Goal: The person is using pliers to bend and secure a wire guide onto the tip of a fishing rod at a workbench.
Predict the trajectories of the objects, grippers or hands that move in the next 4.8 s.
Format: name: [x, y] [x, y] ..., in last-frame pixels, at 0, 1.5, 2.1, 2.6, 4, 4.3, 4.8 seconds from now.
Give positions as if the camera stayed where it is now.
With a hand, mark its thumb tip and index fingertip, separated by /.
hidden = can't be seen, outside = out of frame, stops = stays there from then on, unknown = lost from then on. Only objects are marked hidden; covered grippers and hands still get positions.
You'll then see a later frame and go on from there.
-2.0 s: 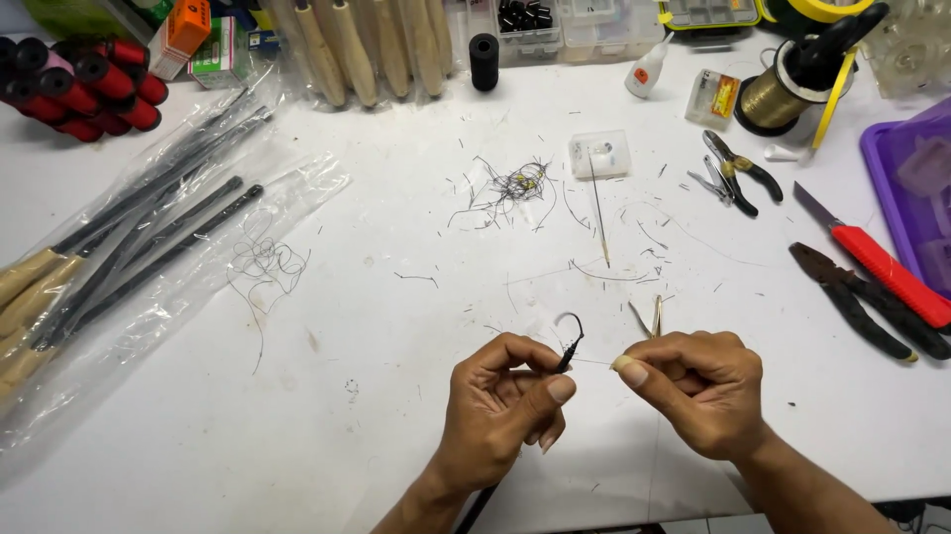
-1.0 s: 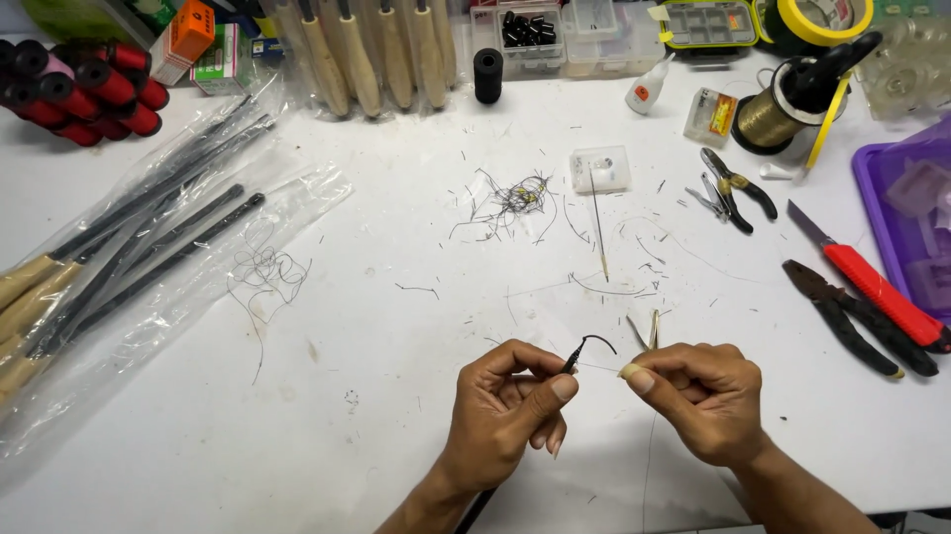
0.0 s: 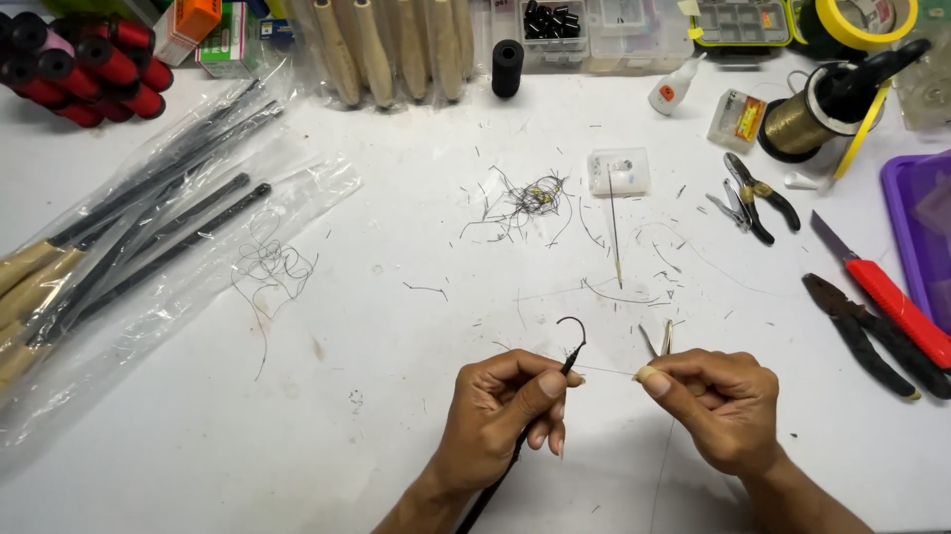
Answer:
black rod with hooked tip: [569, 363] [576, 370] [568, 371] [564, 368] [560, 381] [570, 375] [577, 377]
metal nail clipper: [660, 340] [660, 340] [660, 340] [660, 340] [614, 399] [671, 380] [662, 392]
thin wrapping thread: [632, 374] [629, 381] [632, 381] [649, 474] [650, 489] [650, 479] [648, 479]
left hand: [560, 380]/[576, 387] [567, 383]/[580, 399] [587, 383]/[586, 378] [584, 379]/[585, 371] [584, 384]/[592, 377] [590, 386]/[594, 380] [596, 390]/[599, 382]
right hand: [650, 380]/[644, 378] [646, 381]/[640, 386] [644, 385]/[638, 390] [653, 361]/[660, 341] [587, 402]/[592, 406] [618, 389]/[656, 387] [657, 418]/[694, 368]

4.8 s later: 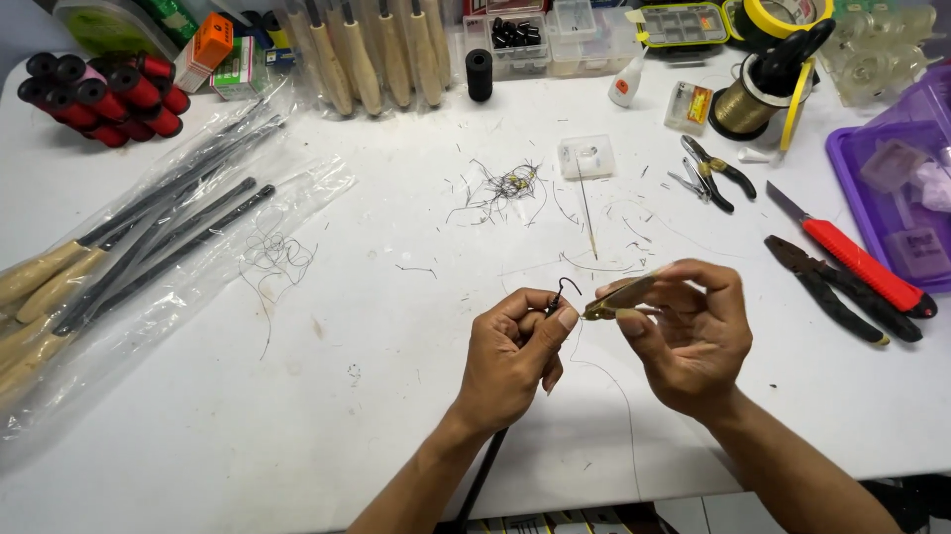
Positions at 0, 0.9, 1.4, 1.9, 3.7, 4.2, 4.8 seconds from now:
metal nail clipper: [621, 300] [597, 307] [594, 310] [637, 271] [629, 311] stops
right hand: [618, 322]/[648, 276] [598, 336]/[616, 292] [596, 334]/[609, 299] [641, 291]/[657, 254] unknown

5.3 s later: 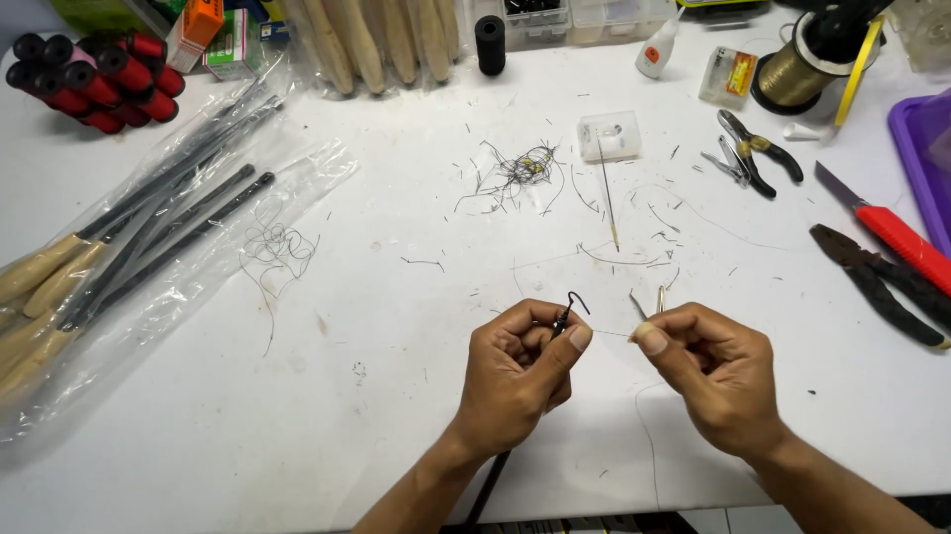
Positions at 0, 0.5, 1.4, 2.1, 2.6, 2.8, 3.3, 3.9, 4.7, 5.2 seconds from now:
black rod with hooked tip: [560, 323] [556, 323] [562, 322] [560, 319] [554, 317] [565, 318] [555, 319] [575, 323] [585, 329] [585, 340]
thin wrapping thread: [627, 337] [641, 333] [646, 327] [651, 325] [643, 318] [644, 322] [649, 339] [650, 328] [654, 333] [650, 338]
left hand: [584, 333]/[581, 341] [569, 343]/[546, 340] [571, 346]/[549, 346] [566, 341]/[549, 345] [558, 337]/[549, 345] [555, 334]/[571, 348] [571, 342]/[540, 335] [566, 338]/[580, 353] [583, 348]/[586, 361] [597, 364]/[571, 358]
right hand: [646, 338]/[638, 347] [656, 335]/[657, 345] [665, 327]/[665, 333] [667, 324]/[666, 333] [673, 319]/[671, 321] [670, 320]/[668, 325] [673, 341]/[675, 349] [674, 330]/[676, 335] [672, 334]/[673, 339] [664, 337]/[667, 346]

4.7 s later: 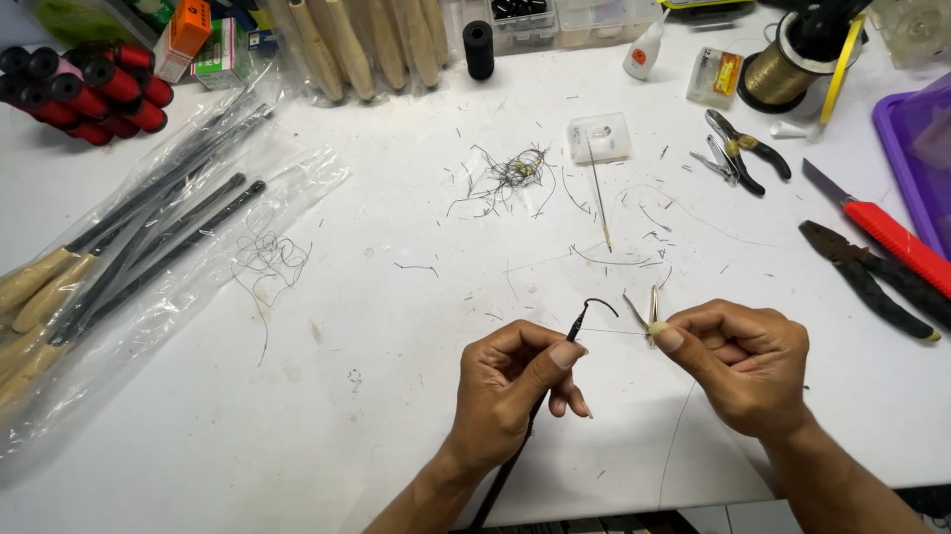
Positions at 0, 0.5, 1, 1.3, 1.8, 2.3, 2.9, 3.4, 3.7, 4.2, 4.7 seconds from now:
black rod with hooked tip: [574, 331] [574, 342] [593, 351] [593, 350] [573, 335] [569, 344] [568, 337] [570, 337] [573, 345] [579, 336] [573, 330]
thin wrapping thread: [642, 332] [638, 338] [631, 318] [652, 314] [615, 388] [632, 354] [637, 353] [641, 349] [641, 352] stops
left hand: [572, 349]/[575, 363] [586, 365]/[561, 360] [587, 366]/[599, 381] [592, 372]/[588, 378] [571, 356]/[578, 367] [579, 370]/[557, 360] [568, 361]/[572, 347] [567, 362]/[575, 348] [578, 370]/[571, 342] [569, 362]/[573, 334] [564, 361]/[567, 332]
right hand: [660, 333]/[662, 338] [653, 336]/[656, 346] [655, 311]/[646, 318] [675, 315]/[660, 330] [630, 402]/[632, 390] [648, 361]/[655, 351] [655, 360]/[662, 353] [661, 356]/[667, 351] [660, 358]/[667, 353] [664, 369]/[670, 361] [659, 367]/[663, 364]

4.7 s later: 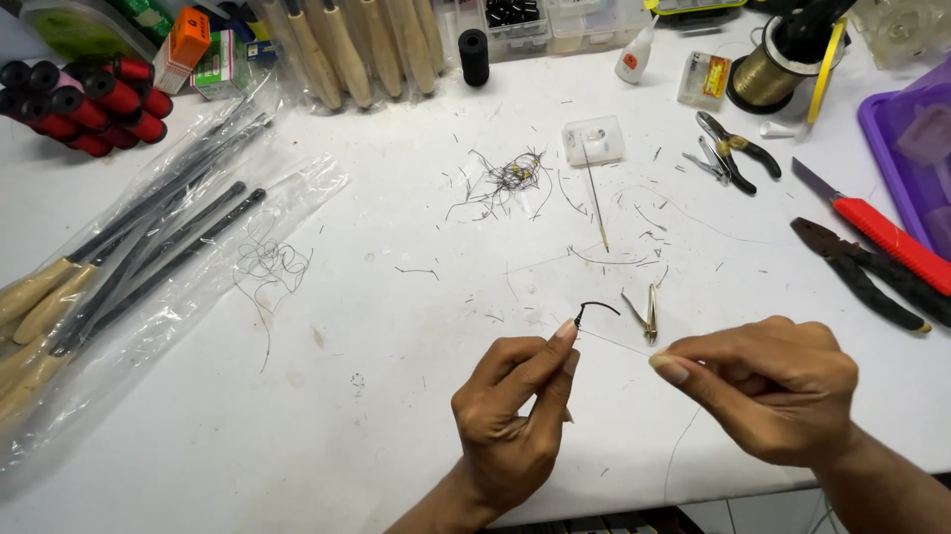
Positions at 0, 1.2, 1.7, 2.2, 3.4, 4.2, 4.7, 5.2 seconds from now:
black rod with hooked tip: [575, 328] [554, 332] [557, 333] [554, 329] [548, 332] [560, 331] [572, 336] [578, 336]
thin wrapping thread: [645, 355] [637, 356] [641, 345] [639, 338] [660, 336] [657, 338] [645, 344] [643, 343]
left hand: [566, 359]/[569, 330] [551, 355]/[556, 342] [550, 356]/[557, 347] [539, 351]/[560, 344] [551, 357]/[536, 351] [547, 353]/[567, 348] [560, 358]/[578, 350] [568, 355]/[581, 349]
right hand: [660, 363]/[663, 360] [656, 368]/[652, 354] [659, 356]/[665, 342] [667, 348]/[675, 338] [682, 342]/[692, 327] [673, 344]/[681, 333] [664, 348]/[671, 340] [659, 348]/[666, 339]

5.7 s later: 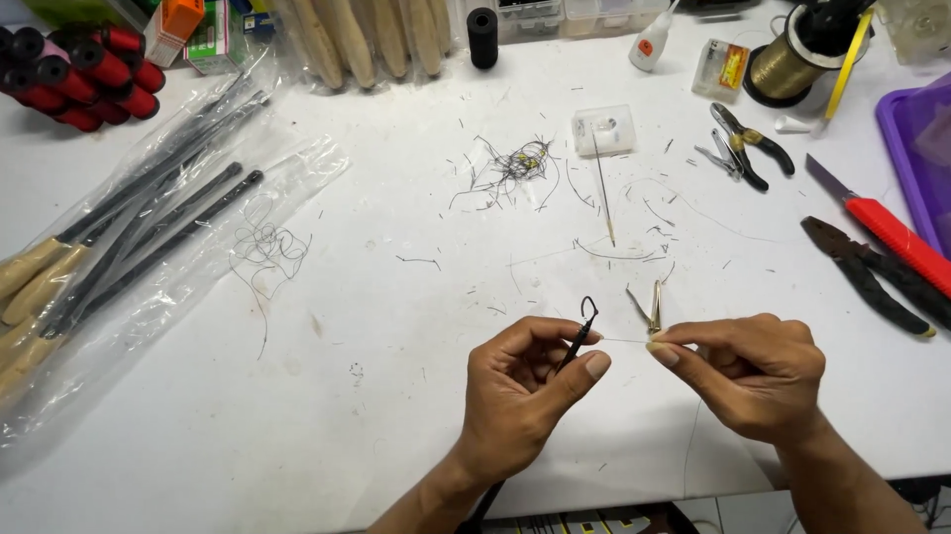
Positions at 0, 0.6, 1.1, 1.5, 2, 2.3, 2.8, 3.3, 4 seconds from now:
black rod with hooked tip: [578, 340] [568, 340] [553, 332] [548, 331] [549, 331] [551, 330] [555, 334] stops
long thin metal needle: [603, 188] [603, 188] [603, 188] [613, 169] [661, 144] [658, 143] [689, 262] [653, 396] [639, 402]
thin wrapping thread: [642, 343] [627, 354] [636, 417] [627, 424] [631, 427] [632, 427] [630, 432] [630, 439] [627, 441]
left hand: [600, 360]/[592, 340] [588, 346]/[590, 347] [572, 339]/[576, 341] [570, 339]/[572, 341] [571, 338]/[574, 342] [572, 339]/[574, 342] stops
right hand: [658, 348]/[663, 338] [643, 361]/[645, 354] [611, 197]/[627, 199] [614, 179]/[624, 188] [659, 146]/[664, 151] [657, 145]/[663, 150] [698, 269]/[704, 269] [671, 383]/[694, 379] [658, 387]/[684, 384]

